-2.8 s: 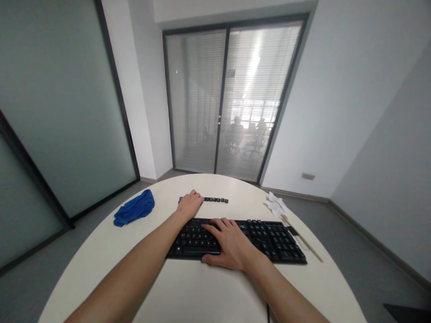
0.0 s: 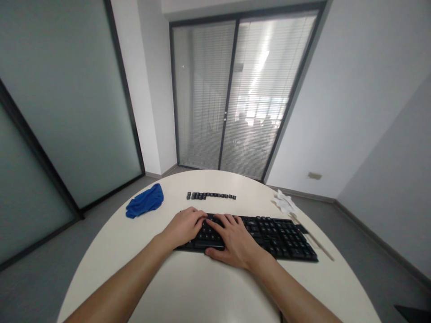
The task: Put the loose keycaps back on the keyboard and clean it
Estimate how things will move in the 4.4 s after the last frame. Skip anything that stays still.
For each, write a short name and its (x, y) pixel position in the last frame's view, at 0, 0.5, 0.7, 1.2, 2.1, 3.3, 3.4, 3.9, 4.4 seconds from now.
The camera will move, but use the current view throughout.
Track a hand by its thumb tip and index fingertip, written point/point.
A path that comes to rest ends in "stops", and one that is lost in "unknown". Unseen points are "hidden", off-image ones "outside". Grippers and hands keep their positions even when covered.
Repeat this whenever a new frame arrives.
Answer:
black keycap: (203, 197) (203, 197) (203, 197) (206, 197) (205, 211) (203, 218) stops
left hand: (203, 219)/(208, 217) (203, 216)/(206, 214) (199, 207)/(202, 203) (205, 199)/(207, 199) (203, 213)/(208, 209) (199, 219)/(203, 221) stops

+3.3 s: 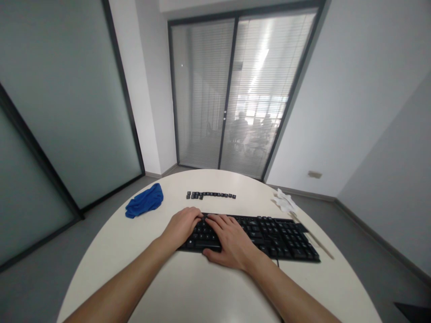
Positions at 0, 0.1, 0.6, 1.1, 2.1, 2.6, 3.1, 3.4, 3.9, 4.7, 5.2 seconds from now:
black keycap: (201, 198) (201, 198) (201, 198) (201, 198) (203, 197) (206, 199) (200, 217) stops
left hand: (199, 219)/(202, 220) (200, 219)/(203, 222) (198, 219)/(203, 217) (199, 222)/(204, 219) (200, 198)/(206, 197) (205, 201)/(209, 199) (197, 218)/(201, 216) (196, 219)/(202, 220) (197, 219)/(203, 219) (199, 220)/(204, 222) (200, 221)/(206, 223)

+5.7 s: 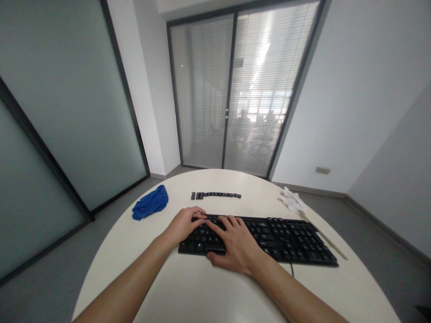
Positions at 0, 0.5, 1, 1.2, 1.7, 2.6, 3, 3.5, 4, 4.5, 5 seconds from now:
black keycap: (201, 197) (201, 197) (201, 197) (201, 197) (203, 197) (199, 216) (199, 218) (201, 218) (201, 219) (201, 219) hidden
left hand: (206, 221)/(207, 216) (202, 223)/(208, 218) (196, 206)/(198, 203) (198, 201)/(202, 199) (201, 199)/(205, 198) (197, 217)/(201, 216) (196, 219)/(200, 217) (196, 220)/(202, 220) (200, 222)/(205, 222) (200, 224)/(204, 225) (202, 222)/(202, 226)

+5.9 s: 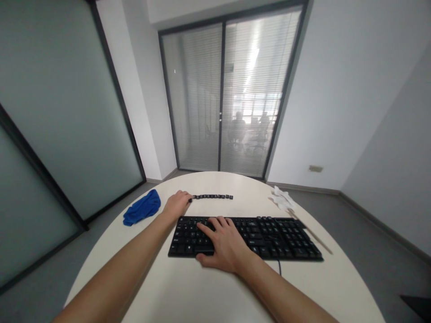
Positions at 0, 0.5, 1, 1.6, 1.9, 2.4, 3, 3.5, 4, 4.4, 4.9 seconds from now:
black keycap: (190, 200) (190, 203) (183, 215) (184, 219) stops
left hand: (189, 203)/(194, 202) (190, 205)/(194, 205) (183, 218)/(187, 215) (182, 222)/(186, 219) (182, 223)/(187, 220) (182, 222)/(188, 220) (183, 221)/(188, 219) (183, 222)/(189, 220) (183, 222)/(188, 220) stops

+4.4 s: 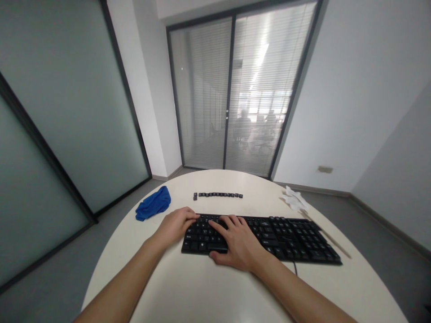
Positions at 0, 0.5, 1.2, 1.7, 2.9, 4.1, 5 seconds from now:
black keycap: (195, 198) (195, 198) (195, 198) (195, 198) (185, 211) (190, 217) hidden
left hand: (194, 220)/(200, 220) (195, 221)/(200, 221) (196, 231)/(202, 227) (189, 205)/(190, 204) (187, 212)/(188, 212) (191, 220)/(195, 222) (199, 222)/(198, 218)

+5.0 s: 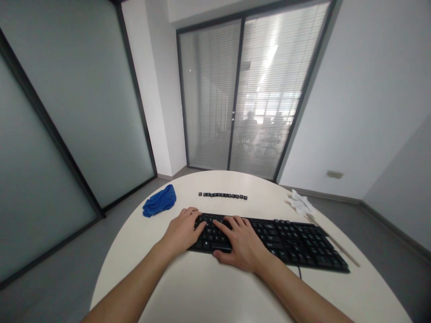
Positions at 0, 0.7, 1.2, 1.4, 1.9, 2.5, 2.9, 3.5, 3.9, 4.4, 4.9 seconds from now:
black keycap: (245, 197) (245, 197) (245, 197) (244, 198) (249, 199) (263, 215) (263, 216) (263, 217) (262, 216) (263, 217) hidden
left hand: (203, 221)/(203, 217) (222, 225)/(220, 212) (224, 227)/(218, 213) (221, 225)/(217, 212) (216, 224)/(214, 210) (221, 227)/(223, 213) (242, 238)/(241, 223) stops
right hand: (215, 254)/(214, 222) (217, 254)/(218, 223) (250, 212)/(247, 207) (249, 204)/(248, 197) (249, 203)/(249, 202) (264, 217)/(261, 218) (266, 218)/(261, 217) (266, 220)/(262, 220) (265, 218)/(262, 220) (273, 225)/(261, 222) (268, 219)/(262, 220)

